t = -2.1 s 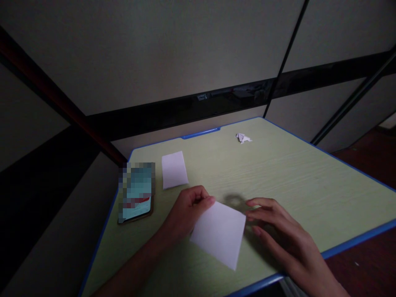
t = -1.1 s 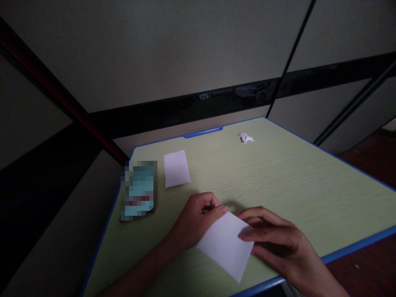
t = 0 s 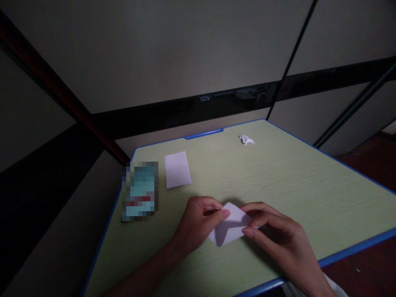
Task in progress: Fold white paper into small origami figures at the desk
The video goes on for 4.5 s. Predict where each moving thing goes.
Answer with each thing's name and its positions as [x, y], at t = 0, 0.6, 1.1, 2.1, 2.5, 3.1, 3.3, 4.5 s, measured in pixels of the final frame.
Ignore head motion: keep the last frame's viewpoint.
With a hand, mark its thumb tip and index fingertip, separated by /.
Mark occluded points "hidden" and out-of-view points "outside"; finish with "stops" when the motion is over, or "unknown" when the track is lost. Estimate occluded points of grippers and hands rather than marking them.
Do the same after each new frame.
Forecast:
white square origami paper: [229, 224] [229, 216] [235, 221] [240, 209] [240, 211] [242, 215] stops
left hand: [231, 213]/[228, 221] [226, 204]/[223, 213] [229, 209]/[225, 209] [235, 211]/[235, 204] [237, 220]/[236, 198] [236, 213]/[237, 209] [237, 213]/[238, 214] [235, 211]/[238, 219]
right hand: [243, 227]/[249, 238] [249, 213]/[250, 229] [247, 220]/[244, 214] [251, 210]/[251, 217] [252, 213]/[254, 225] [252, 214]/[252, 219] [253, 213]/[252, 218] [251, 212]/[257, 224]

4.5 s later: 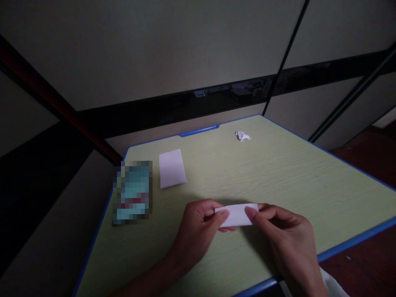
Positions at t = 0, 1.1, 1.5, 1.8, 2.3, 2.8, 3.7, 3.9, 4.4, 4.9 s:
white square origami paper: [236, 215] [239, 233] [235, 230] [235, 236] [236, 242] [236, 245] [237, 231] [237, 231] [232, 220] [229, 223]
left hand: [231, 211]/[234, 218] [242, 227]/[240, 247] [240, 222]/[247, 236] [241, 229]/[240, 247] [242, 237]/[239, 253] [241, 238]/[234, 256] [240, 225]/[241, 247] [241, 226]/[245, 246] [234, 211]/[230, 232] [229, 212]/[231, 230]
right hand: [248, 210]/[254, 223] [242, 220]/[247, 211] [243, 212]/[242, 209] [242, 217]/[245, 218] [238, 221]/[244, 231] [237, 222]/[252, 232] [243, 215]/[249, 218] [246, 207]/[249, 218] [238, 209]/[238, 223] [231, 213]/[220, 218]

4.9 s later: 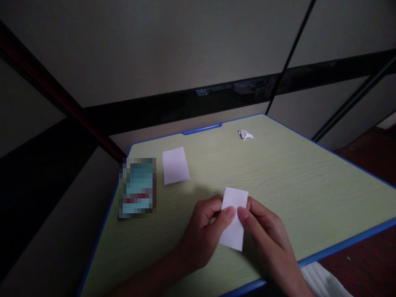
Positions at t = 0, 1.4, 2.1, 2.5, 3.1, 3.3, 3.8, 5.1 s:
white square origami paper: [233, 219] [254, 229] [245, 259] [254, 260] [259, 217] [244, 222] [242, 248] [234, 217]
left hand: [234, 208]/[235, 226] [246, 225]/[237, 232] [244, 233]/[234, 246] [241, 237]/[232, 251] [224, 198]/[230, 213] [233, 205]/[229, 219] [237, 213]/[225, 234] [235, 228]/[235, 201]
right hand: [235, 208]/[224, 214] [259, 204]/[268, 224] [246, 222]/[264, 250] [257, 221]/[280, 250] [276, 202]/[278, 227] [254, 209]/[256, 234] [237, 225]/[239, 247] [250, 217]/[253, 240]

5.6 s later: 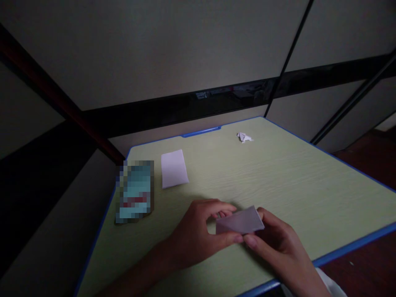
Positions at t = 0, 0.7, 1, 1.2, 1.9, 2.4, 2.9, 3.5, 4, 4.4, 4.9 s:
white square origami paper: [240, 222] [241, 224] [241, 223] [241, 225] [226, 211] [238, 227] [236, 229] [246, 232] [244, 234] [244, 236] [239, 239]
left hand: [241, 239]/[239, 217] [244, 239]/[245, 225] [242, 239]/[242, 223] [236, 230]/[239, 218] [223, 210]/[222, 210] [237, 236]/[240, 224] [233, 221]/[237, 222] [230, 228]/[261, 220] [229, 223]/[255, 221] [226, 225]/[255, 223] [229, 230]/[247, 223]
right hand: [242, 234]/[248, 237] [243, 232]/[248, 239] [244, 232]/[249, 239] [245, 231]/[247, 237] [276, 203]/[268, 216] [252, 216]/[253, 230] [241, 223]/[251, 244] [255, 214]/[249, 219] [259, 214]/[257, 238] [260, 215]/[254, 219] [256, 218]/[253, 235]

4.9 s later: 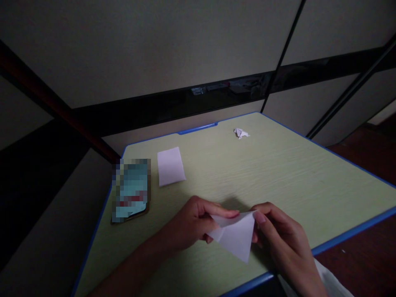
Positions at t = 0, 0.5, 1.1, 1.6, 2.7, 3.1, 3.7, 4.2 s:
white square origami paper: [236, 233] [243, 232] [244, 229] [238, 226] [238, 231] [238, 230] [241, 233] [242, 237]
left hand: [226, 225]/[244, 218] [235, 226]/[256, 232] [230, 226]/[251, 217] [219, 232]/[240, 215] [237, 237]/[238, 256] [237, 236]/[243, 258] [238, 238]/[242, 259] [237, 243]/[234, 263]
right hand: [253, 212]/[250, 229] [258, 209]/[256, 230] [251, 209]/[251, 211] [246, 210]/[252, 230] [242, 214]/[251, 233] [242, 213]/[249, 232] [243, 211]/[243, 208] [246, 212]/[246, 221]

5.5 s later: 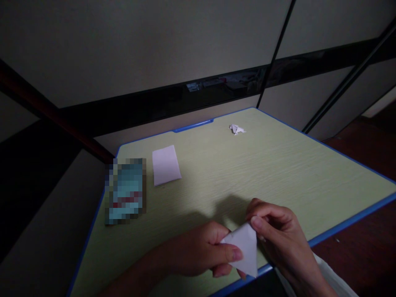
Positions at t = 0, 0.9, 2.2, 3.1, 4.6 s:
white square origami paper: [243, 247] [238, 239] [239, 232] [237, 249] [229, 222]
left hand: [244, 252]/[243, 284] [235, 243]/[232, 266] [239, 238]/[236, 262] [243, 246]/[242, 259] [236, 222]/[243, 236]
right hand: [250, 218]/[253, 230] [239, 212]/[247, 228] [240, 224]/[236, 223] [233, 219]/[247, 238] [234, 215]/[240, 222]

